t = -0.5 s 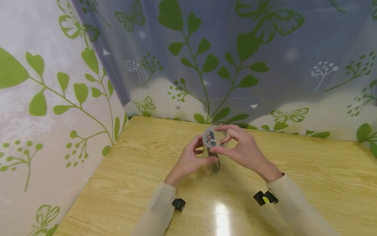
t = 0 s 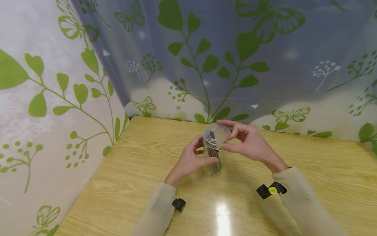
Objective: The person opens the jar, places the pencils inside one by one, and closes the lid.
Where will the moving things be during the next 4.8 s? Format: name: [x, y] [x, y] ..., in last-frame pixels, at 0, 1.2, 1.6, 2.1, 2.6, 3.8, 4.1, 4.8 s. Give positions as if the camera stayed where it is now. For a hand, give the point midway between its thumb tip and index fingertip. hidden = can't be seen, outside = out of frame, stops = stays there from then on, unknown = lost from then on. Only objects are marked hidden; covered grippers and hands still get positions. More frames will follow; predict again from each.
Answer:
clear round plastic lid: [217, 136] [250, 129] [251, 131] [250, 134] [251, 135] [228, 133] [220, 137] [219, 137]
left hand: [213, 145] [224, 145] [223, 137] [217, 137] [216, 125] [215, 141] stops
right hand: [226, 142] [249, 133] [249, 135] [248, 138] [249, 139] [230, 140] [222, 144] [219, 145]

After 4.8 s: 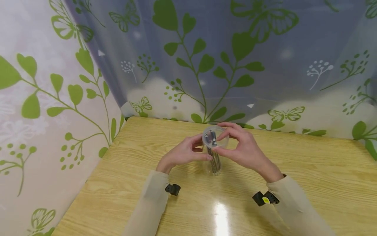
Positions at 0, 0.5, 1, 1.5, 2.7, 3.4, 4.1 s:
right hand: [215, 145] [214, 143] [216, 141] [213, 141] [216, 136] stops

